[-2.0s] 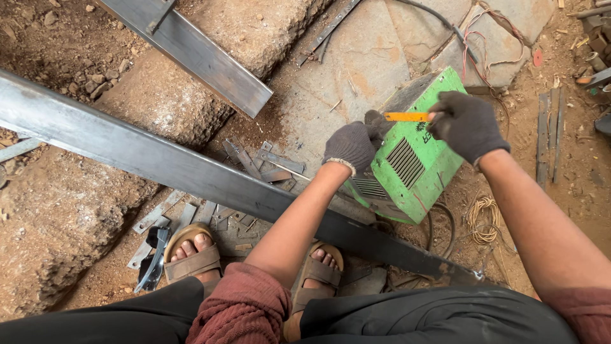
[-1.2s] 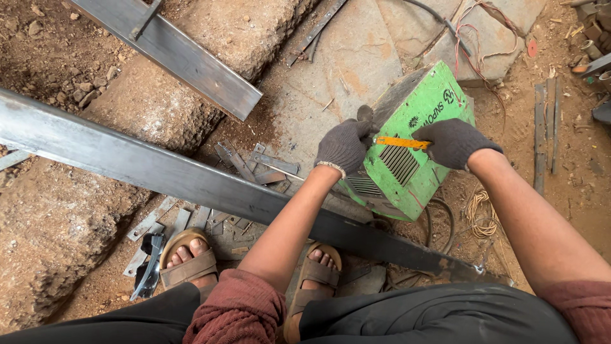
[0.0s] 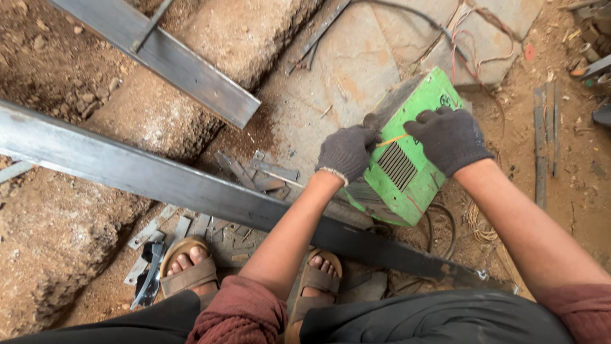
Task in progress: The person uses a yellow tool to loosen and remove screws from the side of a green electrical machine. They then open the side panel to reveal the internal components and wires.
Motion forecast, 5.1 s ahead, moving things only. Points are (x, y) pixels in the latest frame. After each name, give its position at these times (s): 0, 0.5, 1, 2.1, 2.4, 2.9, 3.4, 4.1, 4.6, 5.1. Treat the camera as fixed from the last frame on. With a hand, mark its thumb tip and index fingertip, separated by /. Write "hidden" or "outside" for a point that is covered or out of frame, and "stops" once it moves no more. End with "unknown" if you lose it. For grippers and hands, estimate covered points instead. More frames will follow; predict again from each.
yellow flat blade tool: (395, 140) (399, 124) hidden hidden hidden (402, 97) (394, 108) (383, 121) (382, 141) (380, 159)
left hand: (374, 144)/(376, 141) (375, 141)/(373, 134) (389, 146)/(382, 127) (365, 145)/(367, 142) (364, 145)/(367, 140) (365, 131)/(366, 124) (405, 81)/(409, 88) (403, 82)/(402, 94) (346, 167)/(360, 128) (365, 176)/(392, 157)
right hand: (424, 134)/(411, 128) (418, 130)/(423, 98) (389, 124)/(387, 120) (399, 149)/(386, 137) (397, 149)/(384, 140) (383, 141)/(383, 139) (376, 141)/(378, 139) (367, 150)/(378, 150) (382, 151)/(367, 141) (383, 154)/(380, 145)

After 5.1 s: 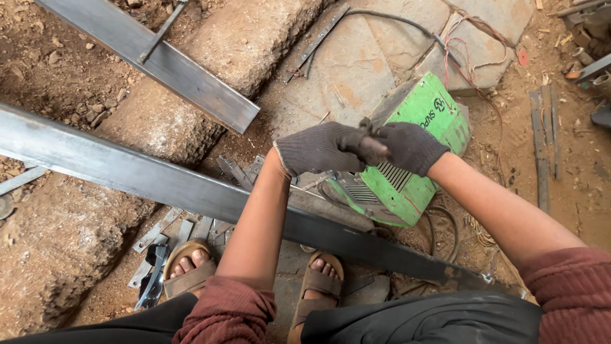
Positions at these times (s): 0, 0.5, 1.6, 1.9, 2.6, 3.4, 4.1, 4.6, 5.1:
yellow flat blade tool: (378, 160) (378, 178) (409, 111) (389, 106) (369, 114) (381, 188) hidden hidden hidden
left hand: (359, 172)/(384, 153) (377, 138)/(354, 140) (366, 166)/(360, 173) (364, 143)/(358, 133) (373, 109)/(372, 111) (351, 169)/(355, 157) (376, 154)/(369, 145) (377, 151)/(373, 136) (371, 145)/(370, 137)
right hand: (382, 155)/(379, 147) (380, 158)/(371, 151) (380, 148)/(376, 141) (377, 150)/(371, 143) (396, 139)/(398, 128) (372, 156)/(381, 158) (407, 115)/(404, 109) (422, 116)/(424, 108) (434, 130)/(432, 122)

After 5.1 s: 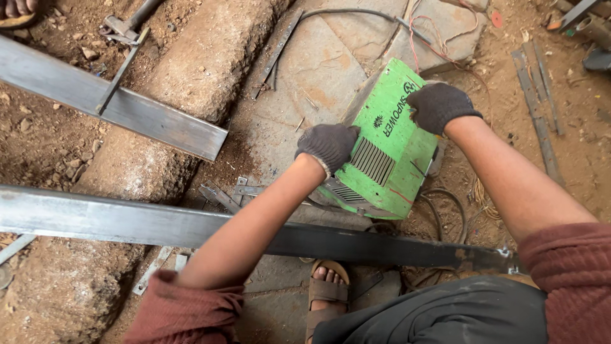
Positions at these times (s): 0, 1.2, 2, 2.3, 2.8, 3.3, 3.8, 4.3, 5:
yellow flat blade tool: hidden (422, 125) (417, 124) (415, 124) (412, 127) (406, 126) (408, 114) (403, 85) (396, 79)
left hand: (348, 145)/(347, 137) (357, 154)/(345, 141) (353, 155)/(349, 135) (357, 154)/(350, 155) (361, 157)/(348, 137) (363, 146)/(344, 149) (282, 144)/(269, 135) (384, 156)/(370, 111) (388, 161)/(382, 119)

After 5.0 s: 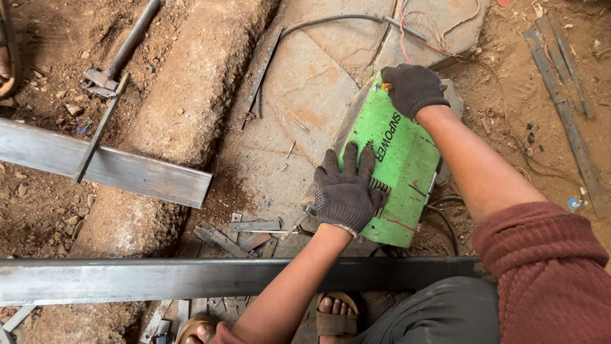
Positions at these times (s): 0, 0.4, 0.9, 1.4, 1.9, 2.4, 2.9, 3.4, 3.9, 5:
yellow flat blade tool: (388, 88) (398, 61) (412, 21) (389, 83) (386, 91) (408, 114) (408, 123) (407, 121) hidden (402, 112)
left hand: (379, 193)/(366, 147) (379, 191)/(365, 147) (378, 190)/(363, 147) (383, 190)/(366, 146) (402, 168)/(377, 120) (396, 172)/(372, 117) (396, 171)/(372, 115) (397, 169)/(373, 114) stops
right hand: (390, 88)/(386, 82) (388, 83)/(381, 82) (391, 58)/(389, 60) (379, 88)/(385, 83) (380, 98)/(379, 85) (392, 102)/(392, 94) (390, 106)/(393, 96) (389, 100)/(389, 93) (384, 82)/(384, 81) (391, 97)/(395, 97)

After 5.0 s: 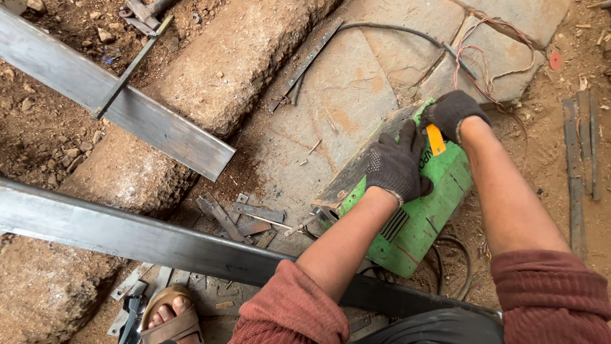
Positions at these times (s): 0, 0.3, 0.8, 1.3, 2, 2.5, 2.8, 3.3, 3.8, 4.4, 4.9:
yellow flat blade tool: (433, 136) (471, 80) (447, 149) (442, 146) (442, 134) (451, 148) (456, 157) (439, 110) hidden hidden (486, 131)
left hand: (426, 188)/(419, 130) (427, 187)/(420, 130) (427, 186)/(419, 128) (427, 185)/(419, 127) (425, 184)/(418, 126) (426, 180)/(419, 124) (426, 183)/(418, 127) (433, 176)/(425, 121) (432, 176)/(420, 127) (430, 178)/(419, 126) (424, 172)/(415, 125)
right hand: (428, 119)/(431, 120) (431, 112)/(425, 111) (427, 116)/(435, 111) (436, 123)/(434, 123) (431, 106)/(439, 108) (433, 102)/(432, 99) (424, 110)/(433, 107) (427, 119)/(433, 112) (425, 115)/(425, 99) (422, 112)/(426, 105) (420, 112)/(419, 103)

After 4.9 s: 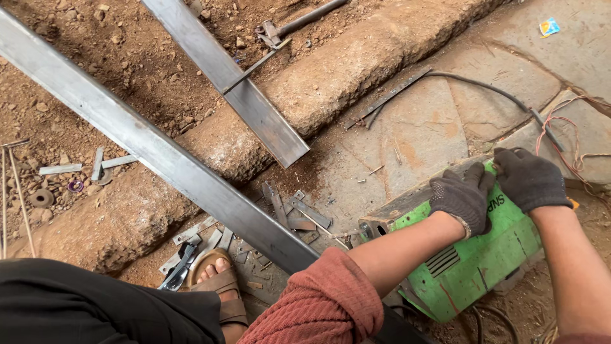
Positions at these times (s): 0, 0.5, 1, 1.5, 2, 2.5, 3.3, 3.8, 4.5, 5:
left hand: (486, 222)/(487, 173) (483, 227)/(486, 177) (484, 227)/(488, 176) (480, 223)/(484, 177) (481, 219)/(484, 177) (479, 216)/(484, 173) (474, 212)/(484, 172) (480, 183)/(466, 174) (474, 181)/(467, 175) (474, 184)/(464, 171)

